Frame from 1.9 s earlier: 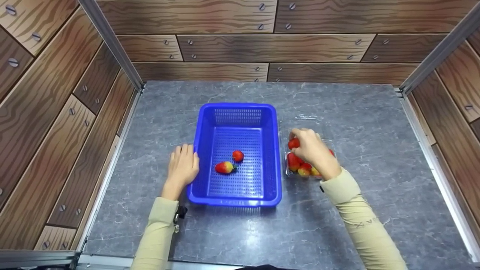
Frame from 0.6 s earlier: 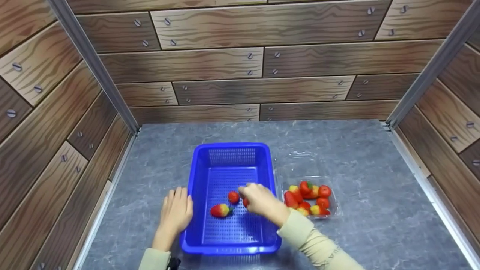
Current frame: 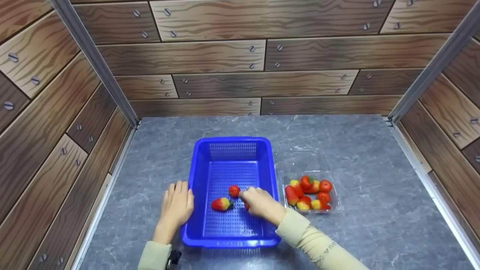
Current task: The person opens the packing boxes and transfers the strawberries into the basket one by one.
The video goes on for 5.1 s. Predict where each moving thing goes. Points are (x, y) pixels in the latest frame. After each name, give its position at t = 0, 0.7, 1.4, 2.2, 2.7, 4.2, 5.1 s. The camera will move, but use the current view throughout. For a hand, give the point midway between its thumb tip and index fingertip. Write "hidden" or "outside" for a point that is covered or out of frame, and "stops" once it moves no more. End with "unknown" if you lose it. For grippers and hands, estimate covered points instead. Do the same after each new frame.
right hand: (255, 206) (255, 208) (254, 208) (254, 201) (256, 185) (309, 184) (307, 192)

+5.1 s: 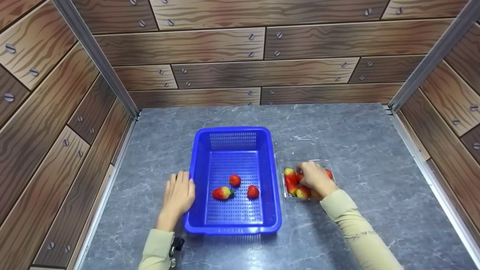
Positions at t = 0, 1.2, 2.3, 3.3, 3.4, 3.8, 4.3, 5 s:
round red strawberry with green leaves: (301, 173) (294, 160) (260, 156) (246, 175) stops
right hand: (306, 180) (300, 165) (268, 161) (256, 177) (254, 178) stops

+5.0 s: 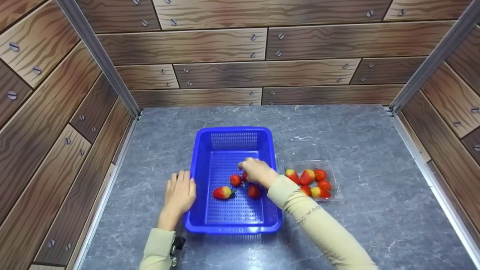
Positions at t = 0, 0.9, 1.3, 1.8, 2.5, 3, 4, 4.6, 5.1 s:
round red strawberry with green leaves: (246, 176) (257, 172) stops
long red and yellow strawberry: (307, 177) (307, 177) (307, 177) (307, 177) (306, 177) (304, 180) (304, 171) (289, 168) (270, 174)
right hand: (252, 176) (264, 158) (283, 153) (305, 164) (313, 182) (312, 183) (309, 177) (294, 172) (278, 176)

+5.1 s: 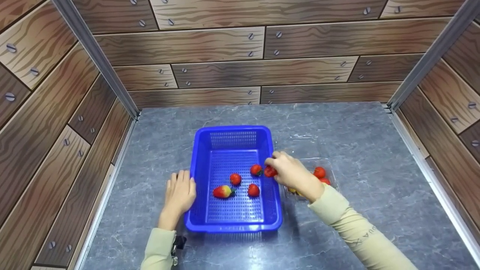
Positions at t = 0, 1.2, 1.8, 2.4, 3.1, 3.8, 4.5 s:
long red and yellow strawberry: (270, 172) (240, 211) stops
right hand: (277, 174) (249, 209) (249, 214) (247, 211) (252, 191) (276, 164) (299, 168)

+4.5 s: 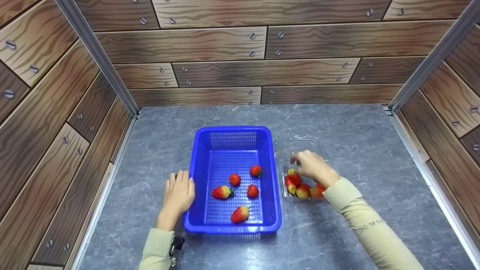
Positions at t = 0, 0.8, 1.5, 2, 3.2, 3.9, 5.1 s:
long red and yellow strawberry: (294, 176) (295, 176) (295, 173) (288, 167) (251, 171) (237, 191) (239, 200)
right hand: (299, 170) (299, 181) (300, 178) (293, 173) (256, 176) (245, 196) (247, 205)

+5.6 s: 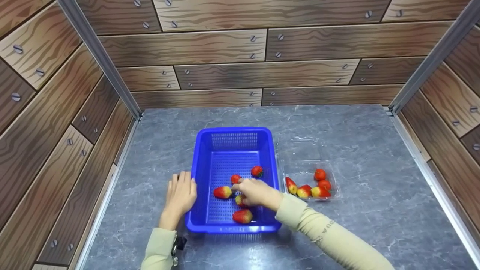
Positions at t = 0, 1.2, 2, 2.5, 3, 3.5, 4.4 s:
long red and yellow strawberry: (320, 193) (320, 193) (320, 193) (317, 192) (315, 190) (311, 179) (282, 148)
right hand: (246, 198) (312, 171) (316, 188) (317, 191) (316, 191) (314, 181) (286, 153)

